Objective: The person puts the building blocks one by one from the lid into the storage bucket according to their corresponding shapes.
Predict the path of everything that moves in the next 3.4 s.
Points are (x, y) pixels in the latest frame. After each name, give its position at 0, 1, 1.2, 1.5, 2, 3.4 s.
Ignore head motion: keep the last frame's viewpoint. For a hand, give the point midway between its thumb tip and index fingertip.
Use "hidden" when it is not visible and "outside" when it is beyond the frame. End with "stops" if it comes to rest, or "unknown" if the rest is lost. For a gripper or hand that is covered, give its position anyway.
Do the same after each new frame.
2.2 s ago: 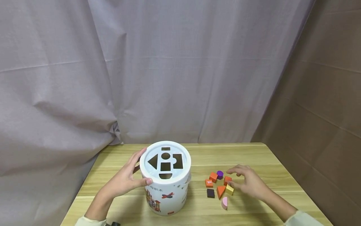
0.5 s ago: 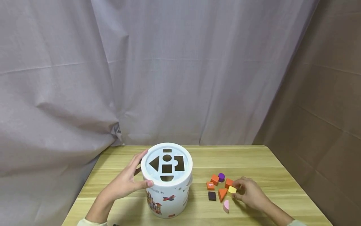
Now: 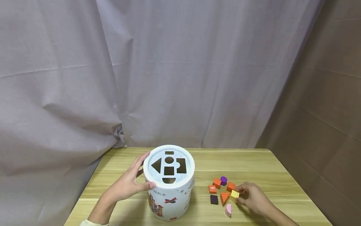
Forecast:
yellow cube block: (235, 195) (233, 187) (232, 185) (230, 181) (226, 177) (207, 164)
right hand: (240, 195) (238, 186) (238, 185) (235, 180) (232, 176) (214, 164)

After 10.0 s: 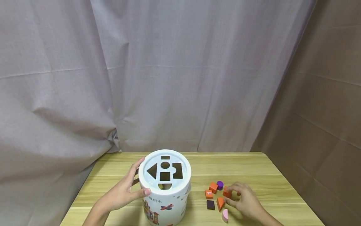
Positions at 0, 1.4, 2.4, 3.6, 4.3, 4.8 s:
orange triangular block: (221, 203) (220, 202) (221, 200) (214, 183) (205, 177) (201, 173)
right hand: (230, 196) (224, 203) (225, 201) (220, 184) (214, 175) (209, 171)

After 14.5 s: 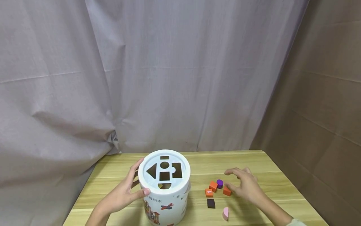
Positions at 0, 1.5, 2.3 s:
right hand: (230, 179) (231, 190) (233, 192)

